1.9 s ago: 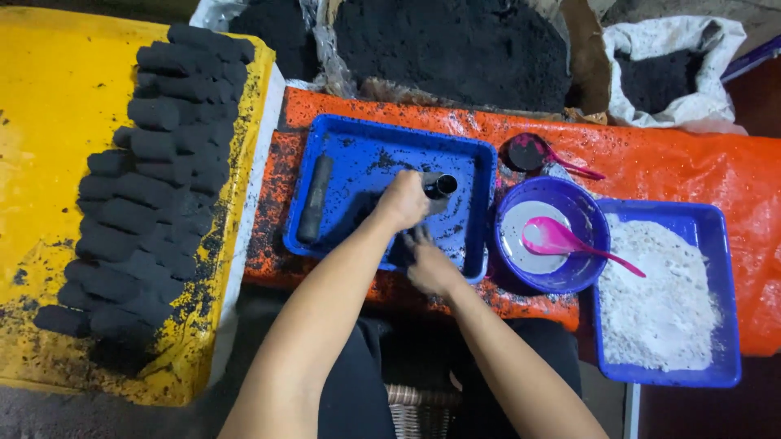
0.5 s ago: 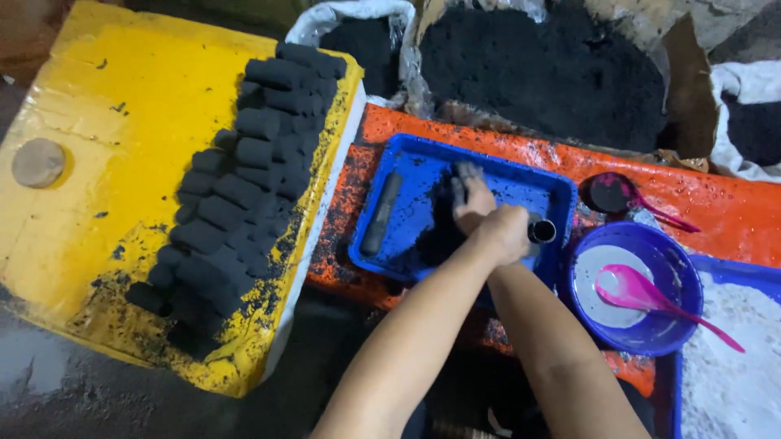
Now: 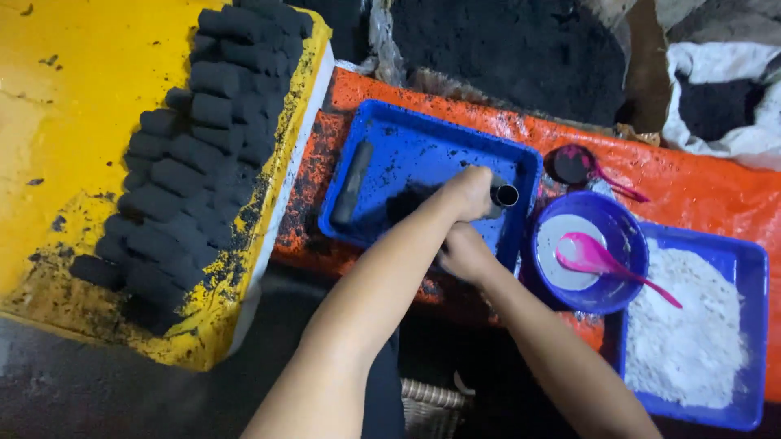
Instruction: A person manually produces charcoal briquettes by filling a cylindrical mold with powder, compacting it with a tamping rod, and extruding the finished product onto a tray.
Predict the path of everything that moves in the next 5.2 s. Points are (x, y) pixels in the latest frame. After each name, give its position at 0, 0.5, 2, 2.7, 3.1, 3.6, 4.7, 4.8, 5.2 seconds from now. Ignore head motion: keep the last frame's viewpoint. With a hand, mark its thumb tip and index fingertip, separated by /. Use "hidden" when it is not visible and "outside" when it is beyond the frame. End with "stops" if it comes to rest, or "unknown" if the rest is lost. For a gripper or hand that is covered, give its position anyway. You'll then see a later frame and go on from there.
left hand: (493, 207)/(489, 198) (478, 211)/(478, 202) (448, 221)/(459, 185) (409, 210)/(410, 212) (483, 192)/(486, 185) (498, 192)/(501, 186) (454, 249)/(450, 182) (451, 234)/(459, 182) (439, 218)/(441, 210)
right hand: (436, 244)/(424, 237) (492, 206)/(518, 192) (486, 203)/(508, 181) stops

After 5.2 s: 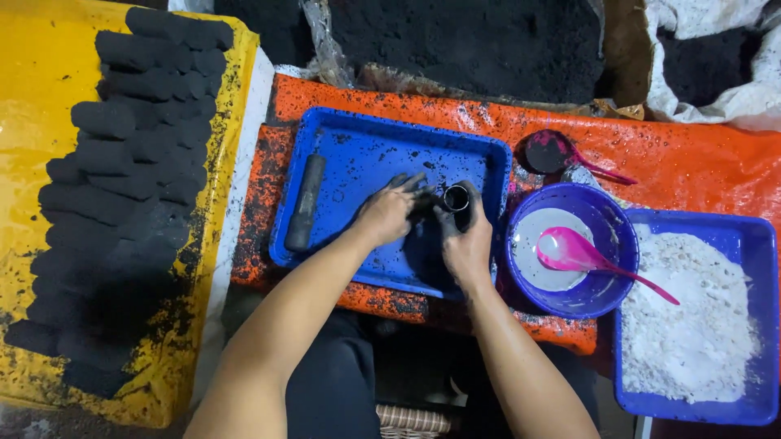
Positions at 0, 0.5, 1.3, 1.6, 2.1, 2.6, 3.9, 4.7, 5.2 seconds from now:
left hand: (408, 223)/(411, 214) (385, 258)/(373, 190) (393, 229)/(402, 211) (363, 221)/(371, 214) (387, 202)/(402, 191) (457, 202)/(461, 196) (416, 233)/(387, 176) (405, 237)/(402, 185) (404, 224)/(416, 209)

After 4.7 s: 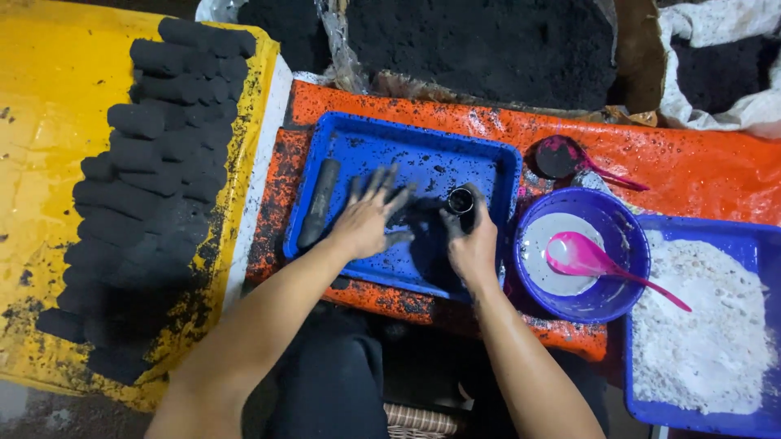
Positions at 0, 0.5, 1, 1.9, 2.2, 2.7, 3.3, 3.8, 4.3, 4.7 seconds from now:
left hand: (414, 239)/(412, 189) (414, 227)/(425, 213) (376, 234)/(383, 228) (447, 201)/(456, 201) (464, 207)/(483, 192) (429, 269)/(391, 195) (419, 232)/(446, 191) (386, 257)/(404, 193) (400, 223)/(408, 214) (365, 241)/(375, 233)
right hand: (446, 210)/(466, 183) (440, 212)/(461, 185) (442, 211)/(462, 184) (442, 211)/(456, 191) (447, 213)/(458, 197) (445, 210)/(464, 183) stops

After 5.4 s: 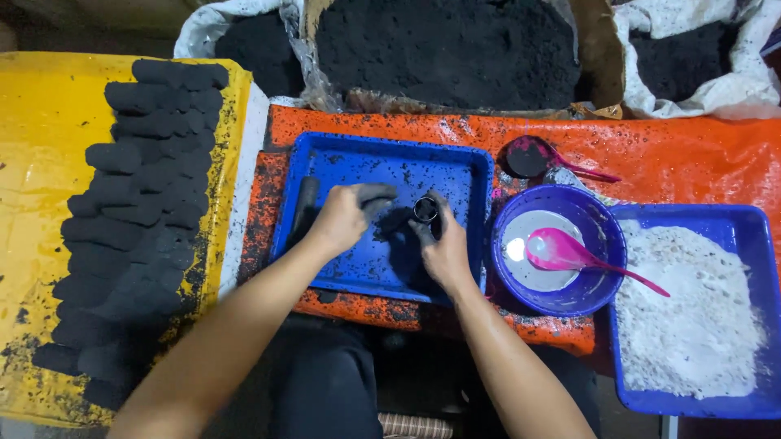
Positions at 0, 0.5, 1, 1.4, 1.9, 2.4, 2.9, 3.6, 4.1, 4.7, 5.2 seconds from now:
left hand: (386, 197)/(397, 192) (427, 205)/(440, 197) (438, 205)/(439, 163) (423, 195)/(436, 176) (421, 209)/(423, 198) (368, 262)/(367, 208) (397, 237)/(410, 210) (395, 246)/(365, 194) (368, 239)/(378, 222) (356, 207)/(364, 208) (425, 205)/(438, 204)

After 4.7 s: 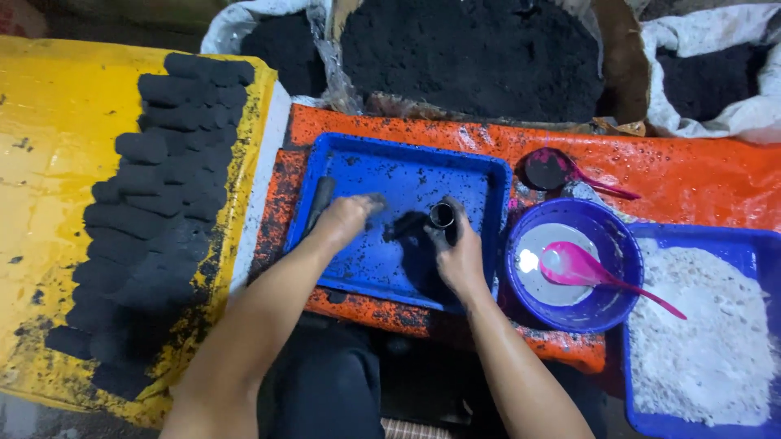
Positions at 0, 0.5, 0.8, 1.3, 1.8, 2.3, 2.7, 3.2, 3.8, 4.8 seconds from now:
left hand: (369, 211)/(377, 212) (441, 212)/(454, 212) (418, 215)/(440, 209) (397, 267)/(380, 199) (402, 239)/(413, 222) (396, 252)/(383, 202) (401, 240)/(412, 211) (387, 249)/(390, 247) (428, 204)/(437, 201) (426, 210)/(449, 195)
right hand: (425, 226)/(443, 197) (429, 223)/(434, 205) (429, 223)/(437, 212) (429, 225)/(445, 198) (426, 222)/(442, 196) (429, 223)/(444, 196) (429, 222)/(445, 195) (428, 226)/(444, 197) stops

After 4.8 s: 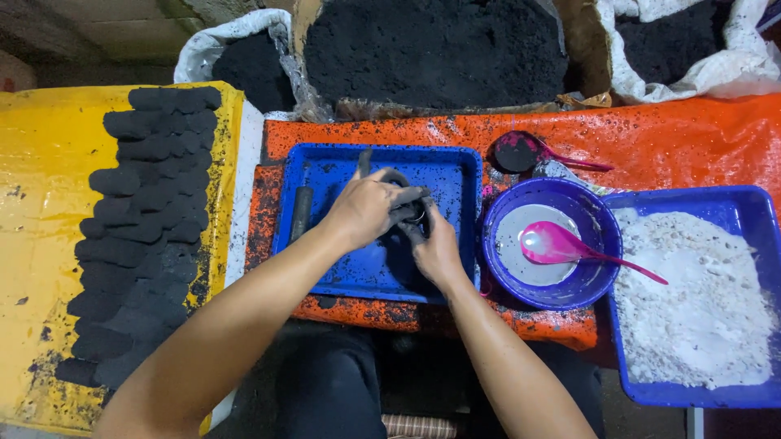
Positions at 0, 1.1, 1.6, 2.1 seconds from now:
dark tamping rod: (299, 216) (282, 234) (274, 231) (390, 187)
left hand: (393, 208)/(414, 190) (415, 252)/(410, 236) (406, 245)/(403, 231) (410, 228)/(406, 222)
right hand: (402, 222)/(411, 198) (304, 270)/(290, 268) (287, 244)/(274, 222) (419, 185)/(425, 145)

